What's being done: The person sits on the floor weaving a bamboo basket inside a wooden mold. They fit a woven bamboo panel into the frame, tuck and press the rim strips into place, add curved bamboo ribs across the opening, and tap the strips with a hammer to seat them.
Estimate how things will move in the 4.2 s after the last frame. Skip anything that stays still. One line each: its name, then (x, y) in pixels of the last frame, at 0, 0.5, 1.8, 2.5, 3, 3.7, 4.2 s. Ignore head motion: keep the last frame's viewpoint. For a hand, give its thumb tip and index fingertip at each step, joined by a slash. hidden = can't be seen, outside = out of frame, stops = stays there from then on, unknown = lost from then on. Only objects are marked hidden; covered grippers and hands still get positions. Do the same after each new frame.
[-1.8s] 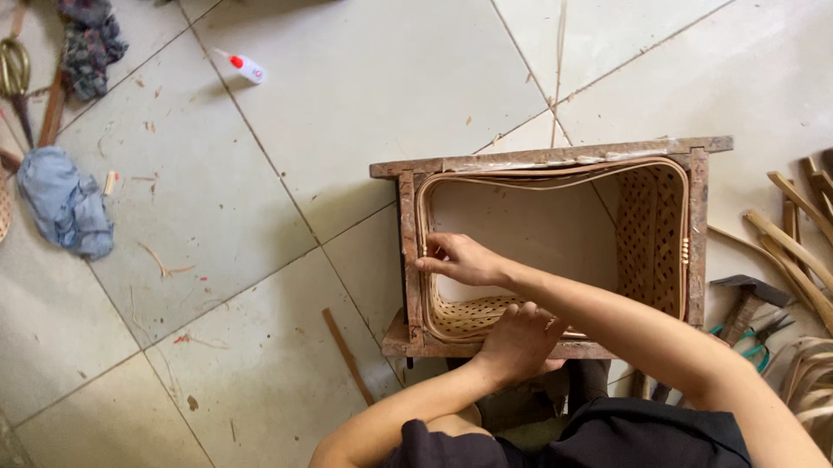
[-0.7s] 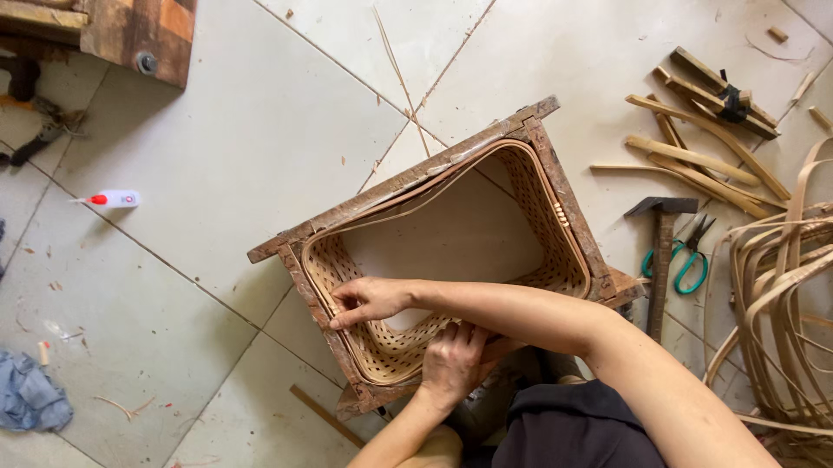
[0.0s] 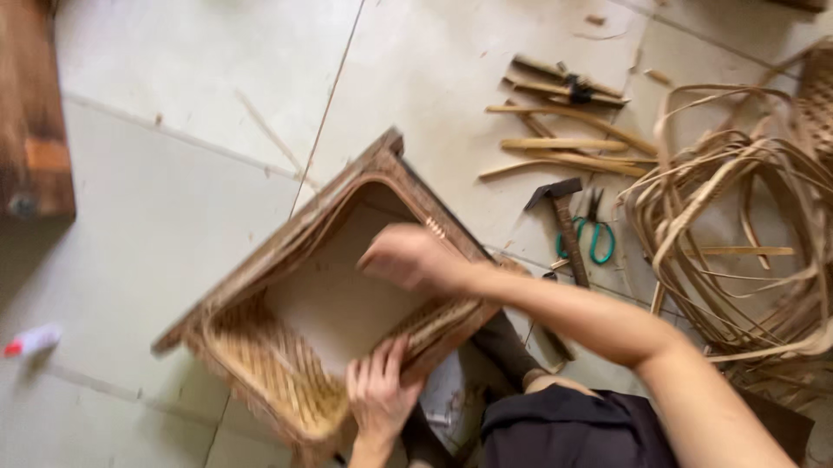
wooden mold with woven basket: (341, 299) (366, 271) (273, 252) (322, 248) (364, 284) (345, 310) (345, 310)
long wide bamboo rib: (577, 116) (577, 116) (567, 112) (573, 82) (280, 177) (338, 281) (378, 265)
left hand: (417, 366)/(401, 337) (433, 337)/(397, 320) (313, 366)/(309, 304) (438, 338)/(417, 310) (486, 298)/(461, 276) (467, 285)/(461, 275) (438, 259)/(437, 259)
right hand: (394, 281)/(368, 264) (261, 364)/(278, 348) (628, 124)/(630, 123) (654, 58)/(663, 44) (315, 144)/(311, 150) (259, 248)/(282, 242) (293, 228)/(284, 214)

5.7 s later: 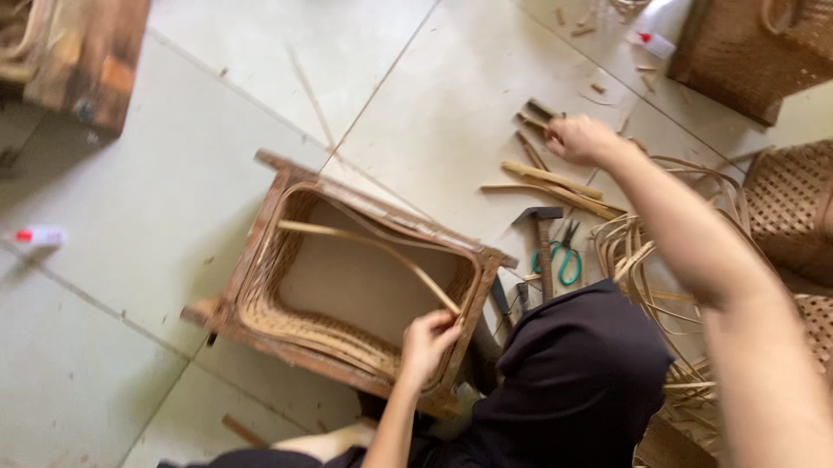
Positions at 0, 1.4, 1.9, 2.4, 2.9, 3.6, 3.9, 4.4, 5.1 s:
wooden mold with woven basket: (358, 289) (349, 298) (363, 286) (349, 277) (349, 277) (349, 277) (349, 277) (361, 268) (349, 212)
long thin bamboo rib: hidden (522, 153) (372, 92) (333, 281) (337, 276) (343, 275) (339, 270) (369, 231) (369, 231)
left hand: (459, 325)/(454, 314) (432, 365)/(424, 357) (433, 306)/(426, 279) (430, 304)/(424, 292) (432, 298)/(421, 281) (401, 280)/(395, 269) (381, 259)/(385, 256) outside (305, 343)/(275, 278)
right hand: (542, 146)/(544, 139) (516, 157)/(523, 143) (389, 122)/(397, 119) (287, 261)/(299, 252) (290, 254)/(304, 241) (298, 254)/(289, 244) (336, 267)/(332, 243) (426, 375)/(406, 351) (466, 196)/(460, 172)

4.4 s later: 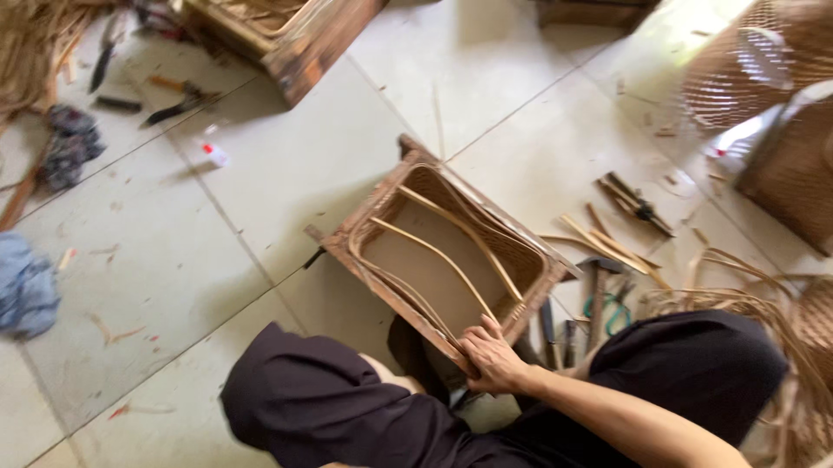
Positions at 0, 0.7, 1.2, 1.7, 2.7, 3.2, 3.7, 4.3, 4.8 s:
wooden mold with woven basket: (445, 260) (458, 206) (439, 219) (439, 234) (441, 235) (435, 237) (440, 237) (453, 225) (453, 225)
green-handled scissors: (609, 309) (609, 309) (609, 309) (609, 309) (609, 309) (623, 316) (616, 317) (574, 264) (558, 250)
left hand: outside (416, 276)/(412, 220) (413, 292)/(424, 258) (443, 308)/(438, 286) (449, 306)/(444, 291) (445, 310)/(440, 294) (453, 305)/(452, 290) (544, 310)/(546, 280) (533, 280)/(540, 274)
right hand: (469, 375)/(458, 346) (551, 224)/(551, 205) (586, 297)/(599, 289) (592, 320)/(597, 317) (558, 353)/(562, 346) (586, 323)/(589, 320) (602, 335)/(612, 335) (564, 304)/(570, 294) (530, 298)/(527, 289)

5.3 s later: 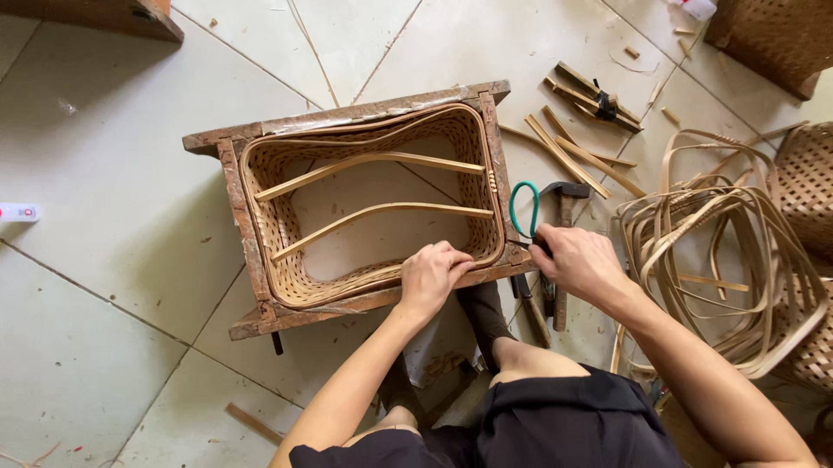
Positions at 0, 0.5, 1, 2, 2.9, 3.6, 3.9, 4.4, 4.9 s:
green-handled scissors: (527, 234) (508, 225) (517, 233) (504, 250) (515, 262) (518, 281) stops
left hand: (473, 265)/(468, 261) (488, 258)/(467, 258) (489, 260)/(462, 260) (461, 284)/(473, 257) (454, 278)/(456, 261) (443, 259)/(441, 255) stops
right hand: (531, 249)/(546, 246) (533, 241)/(540, 243) (532, 245)/(544, 241) (523, 258)/(525, 252) (524, 262)/(520, 250) (526, 281)/(503, 257) (536, 295)/(499, 258) (535, 291)/(498, 263) (532, 292)/(495, 268)

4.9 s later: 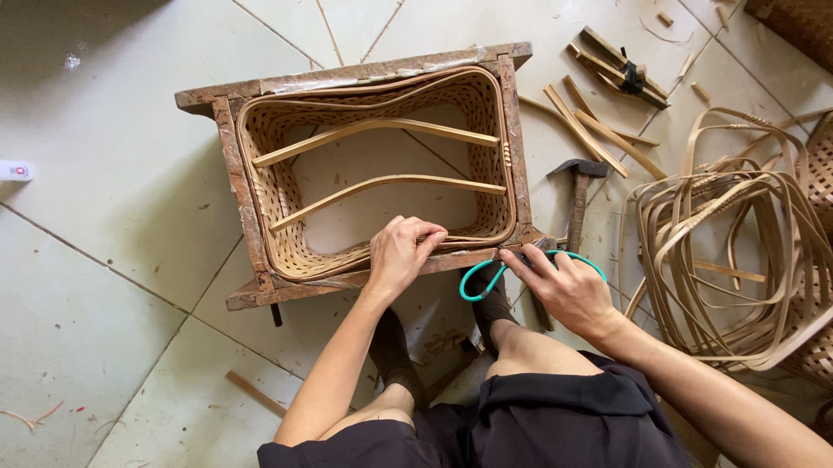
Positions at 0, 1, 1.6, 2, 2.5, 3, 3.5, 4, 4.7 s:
wooden mold with woven basket: (376, 175) (364, 190) (378, 198) (379, 198) (378, 198) (382, 192) (382, 190) (383, 191) (385, 197)
short curved bamboo rib: (553, 117) (553, 117) (587, 78) (513, 30) (468, 179) (473, 173) (474, 178) (458, 145) (458, 145)
short flat bamboo rib: (621, 143) (621, 143) (621, 143) (621, 143) (621, 143) (621, 143) (621, 143) (621, 143) (606, 128)
green-handled scissors: (526, 265) (602, 223) (609, 214) stops
left hand: (443, 236)/(441, 233) (413, 293)/(409, 246) (444, 293)/(433, 253) (450, 287)/(436, 259) (453, 286)/(437, 262) (396, 124)/(393, 99) (395, 113)/(389, 105) (401, 180)/(390, 151) (419, 300)/(406, 263)
right hand: (541, 274)/(504, 247) (592, 185)/(600, 170) (627, 89)/(629, 87) (512, 44)/(498, 49) (444, 94)/(440, 108) (432, 104)/(442, 109) (438, 113)/(441, 118) (453, 108)/(462, 99) (579, 128)/(593, 112)

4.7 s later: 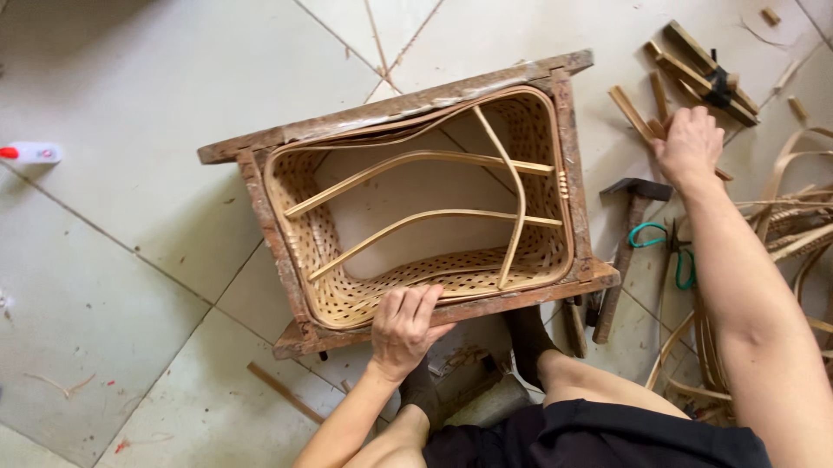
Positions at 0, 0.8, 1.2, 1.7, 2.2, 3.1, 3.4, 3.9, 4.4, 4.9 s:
short flat bamboo rib: (683, 147) (499, 284) (503, 281) (508, 247) (465, 222) (481, 224) (479, 224) (472, 207) (458, 202) (458, 202)
left hand: (446, 323)/(436, 285) (442, 318)/(431, 279) (445, 319)/(433, 283) (444, 318)/(435, 289) (439, 322)/(434, 294) (413, 127)/(410, 120) (412, 124)/(411, 120) (380, 132)/(370, 119) (362, 137)/(358, 124) (361, 182)/(350, 153)
right hand: (646, 137)/(666, 120) (466, 306)/(463, 283) (468, 301)/(474, 287) (462, 192)/(464, 194) (470, 113)/(457, 125) (455, 136)/(461, 135) (451, 146)/(457, 143) (441, 143)/(460, 129) (384, 131)/(373, 82) (404, 185)/(377, 151)

